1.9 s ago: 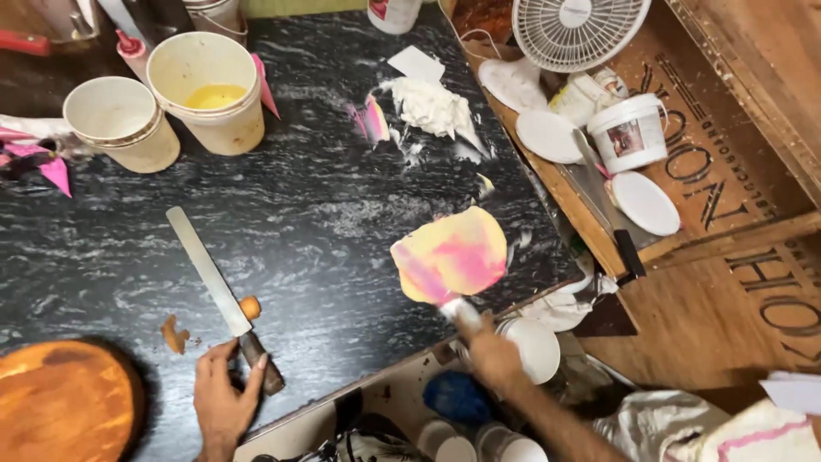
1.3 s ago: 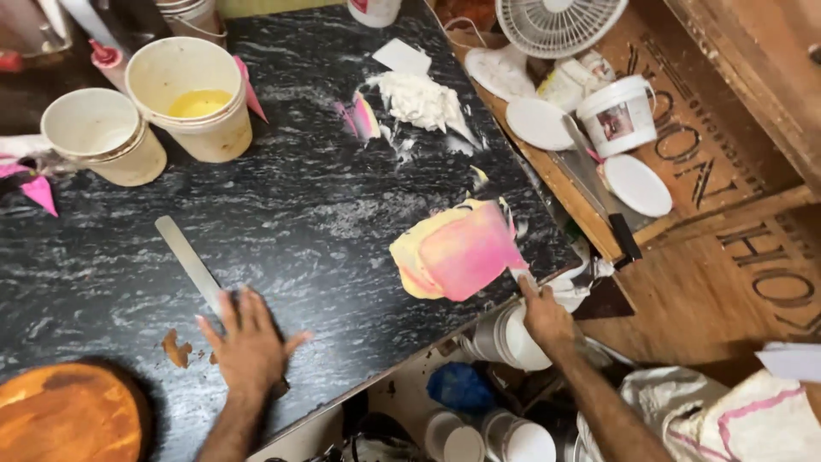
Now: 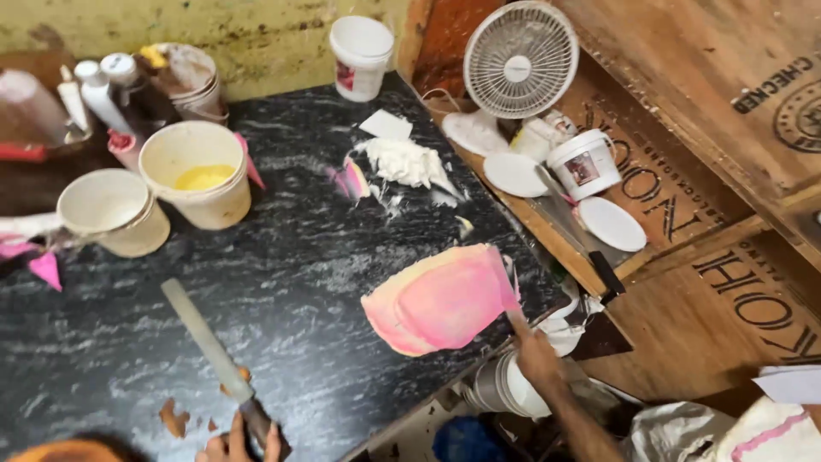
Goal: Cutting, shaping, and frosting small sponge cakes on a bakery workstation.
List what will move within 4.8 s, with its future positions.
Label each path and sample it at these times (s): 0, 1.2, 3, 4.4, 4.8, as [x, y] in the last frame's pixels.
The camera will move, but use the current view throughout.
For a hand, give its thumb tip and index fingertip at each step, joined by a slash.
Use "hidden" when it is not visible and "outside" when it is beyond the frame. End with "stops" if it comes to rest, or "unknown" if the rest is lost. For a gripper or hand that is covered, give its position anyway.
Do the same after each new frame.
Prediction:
blue-handled palette knife: [512, 308] [506, 320] [442, 364] [164, 451] outside
long wooden-handled knife: [223, 366] [220, 353] [195, 323] stops
large brown-topped sponge layer: [64, 454] [64, 454] outside outside outside
left hand: [273, 428]/[238, 415] [273, 420]/[233, 405] outside outside outside
right hand: [503, 342]/[501, 331] [513, 347]/[517, 322] [462, 402]/[454, 381] outside/[172, 445] outside

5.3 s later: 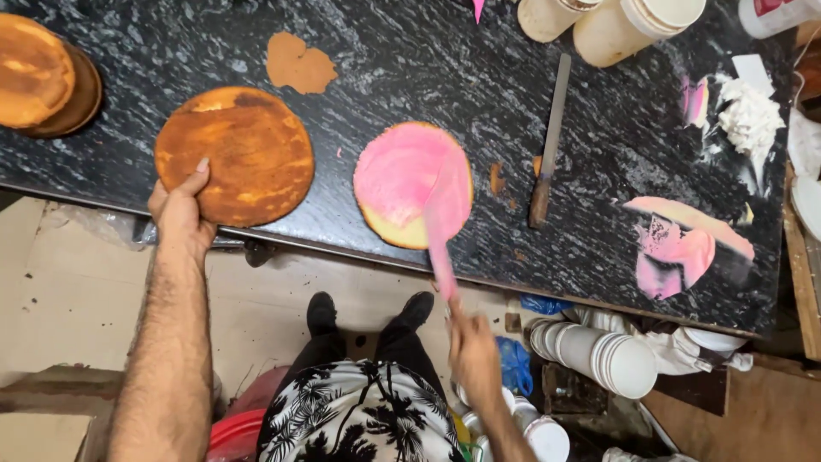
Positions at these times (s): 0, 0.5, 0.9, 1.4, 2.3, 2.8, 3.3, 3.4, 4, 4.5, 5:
blue-handled palette knife: [445, 280] [429, 275] [488, 236] [427, 308] [578, 311] [640, 320] [624, 300] [600, 287] [422, 217] [465, 239] [462, 273]
large brown-topped sponge layer: [235, 155] [236, 159] [234, 158] [233, 161] [224, 171] [200, 178] [176, 184] [185, 171] [207, 171] [207, 159] [214, 163]
left hand: [207, 166]/[191, 154] [210, 164]/[195, 153] [205, 164]/[190, 149] [203, 170]/[187, 158] [187, 182]/[167, 166] unknown
right hand: [458, 321]/[460, 296] [452, 306]/[449, 280] [490, 266]/[495, 243] [446, 334]/[444, 306] [562, 353]/[570, 327] [637, 344]/[646, 328] [628, 319]/[631, 304] [595, 312]/[595, 294] [431, 251]/[431, 226] [456, 277]/[459, 253] [453, 315]/[452, 287]

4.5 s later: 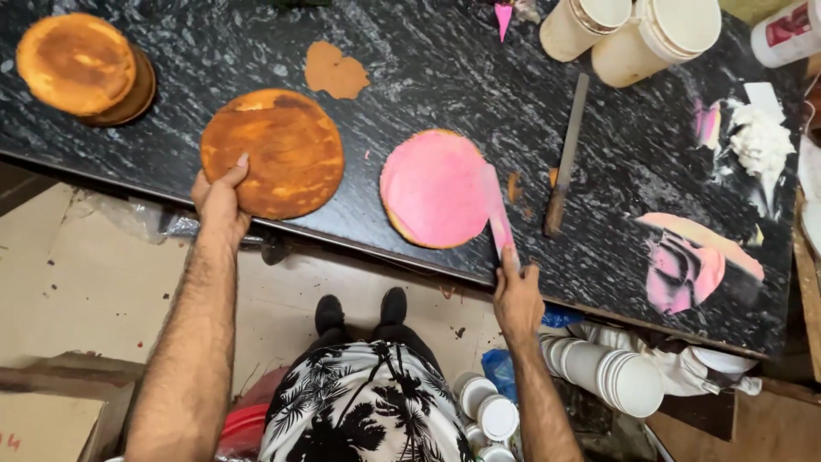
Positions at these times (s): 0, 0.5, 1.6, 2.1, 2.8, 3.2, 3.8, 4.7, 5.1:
blue-handled palette knife: [504, 241] [502, 274] [633, 257] stops
large brown-topped sponge layer: [272, 153] [279, 157] [438, 190] [422, 167] [369, 166] [404, 188] [433, 193] [467, 157] [463, 156]
left hand: [245, 160]/[230, 150] [249, 161]/[232, 151] [385, 226]/[374, 171] [422, 218]/[396, 197] [422, 228]/[363, 203] [369, 229]/[306, 211] [431, 237]/[381, 215] [468, 173]/[452, 128] [480, 195]/[482, 158]
right hand: [496, 277]/[500, 255] [494, 313]/[494, 286] [547, 209]/[518, 188] [494, 187]/[504, 167] [428, 209]/[447, 172] [465, 152]/[448, 134] [485, 190]/[483, 168] [511, 202]/[515, 186] [514, 208]/[512, 197]

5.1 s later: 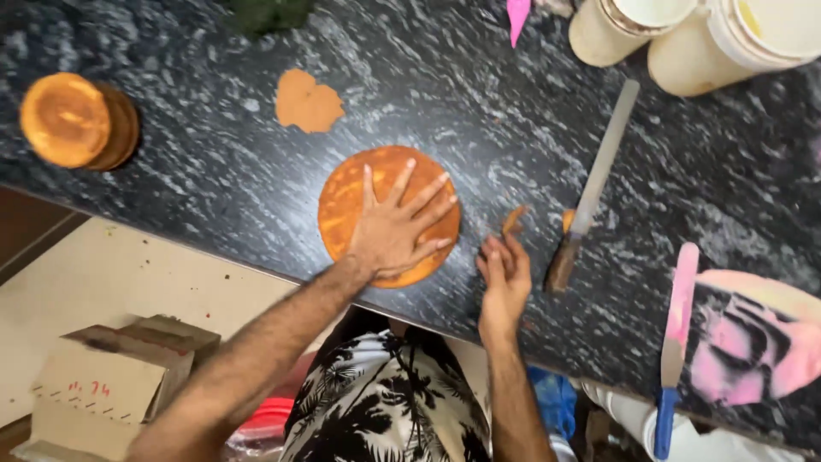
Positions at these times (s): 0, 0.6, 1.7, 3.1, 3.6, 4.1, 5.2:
long wooden-handled knife: [593, 189] [593, 189] [630, 194] [464, 219] [477, 210] [491, 216] [440, 245]
large brown-topped sponge layer: [389, 216] [364, 186] [171, 76] stops
small golden sponge cake (top layer): [68, 121] [73, 108] [389, 192] [411, 172] [412, 169] [430, 169] [433, 161]
left hand: [447, 238]/[453, 190] [98, 123]/[72, 107] [365, 226]/[363, 188] [405, 158]/[394, 137] [393, 146]/[394, 131] [409, 148]/[410, 131] [400, 135]/[405, 120]
right hand: [495, 249]/[502, 229] [434, 203]/[443, 181] [586, 258]/[607, 250] [462, 275]/[449, 288] [477, 263]/[464, 271] [489, 273]/[475, 288] [438, 308]/[427, 327]

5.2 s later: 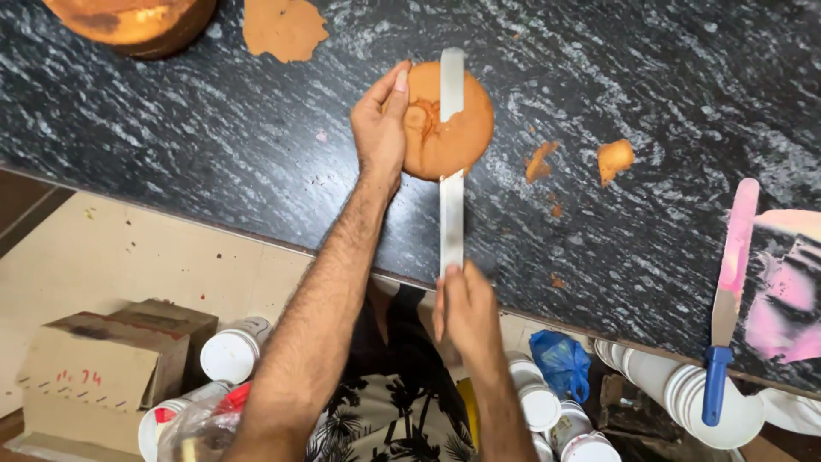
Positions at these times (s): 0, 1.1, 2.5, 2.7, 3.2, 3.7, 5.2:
long wooden-handled knife: [452, 199] [418, 213] [486, 217] [453, 193] [442, 189] [418, 227] [502, 238]
small golden sponge cake (top layer): [439, 119] [451, 117] [429, 147] [429, 151] [429, 155] [425, 151] [424, 142]
left hand: [404, 79]/[409, 63] [373, 106]/[392, 73] [405, 111]/[401, 85] [404, 124]/[406, 105] [400, 126]/[403, 108] [374, 116]/[377, 87] [416, 121]/[397, 74]
right hand: [451, 268]/[439, 290] [423, 269]/[412, 290] [477, 284]/[462, 295] [450, 251]/[433, 267] [439, 252]/[423, 274] [419, 272]/[406, 292] [494, 279]/[476, 283]

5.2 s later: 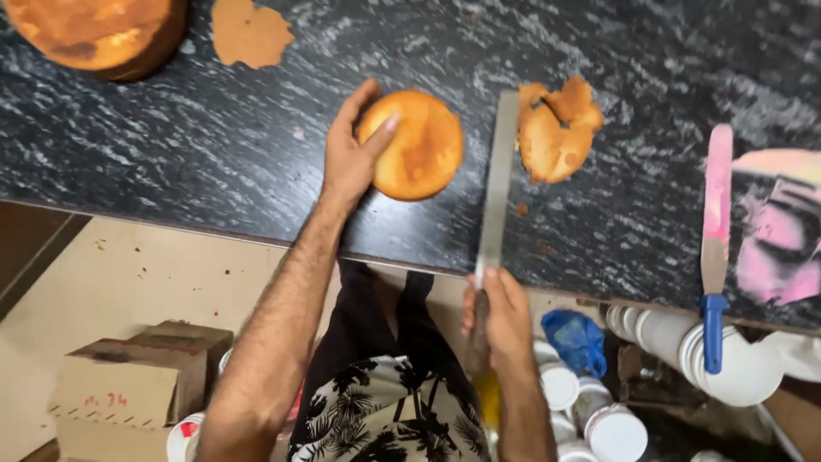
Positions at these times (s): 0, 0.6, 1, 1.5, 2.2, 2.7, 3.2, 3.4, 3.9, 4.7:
blue-handled palette knife: [715, 246] [715, 246] [715, 246] [715, 246] [732, 317] outside [619, 297] [483, 250] [393, 251] [408, 308]
long wooden-handled knife: [494, 231] [441, 190] [415, 182] [403, 224] [572, 213] stops
small golden sponge cake (top layer): [409, 144] [413, 144] [414, 140] [429, 150] [407, 165] [388, 150] [362, 172] [281, 187] [225, 233] [226, 233]
left hand: [399, 125]/[376, 81] [411, 125]/[388, 98] [403, 122]/[389, 98] [440, 145]/[399, 96] [437, 222]/[430, 137] [406, 175]/[349, 136] [345, 175]/[330, 145] [266, 196]/[266, 170] [200, 246]/[206, 224] [203, 242]/[210, 218]
right hand: [491, 272]/[474, 277] [438, 233]/[422, 252] [417, 230]/[403, 248] [407, 265]/[398, 283] [633, 289]/[669, 283] [787, 384]/[820, 362] [579, 341]/[598, 298] [493, 278]/[500, 239] [438, 266]/[438, 233] [460, 320]/[453, 282]

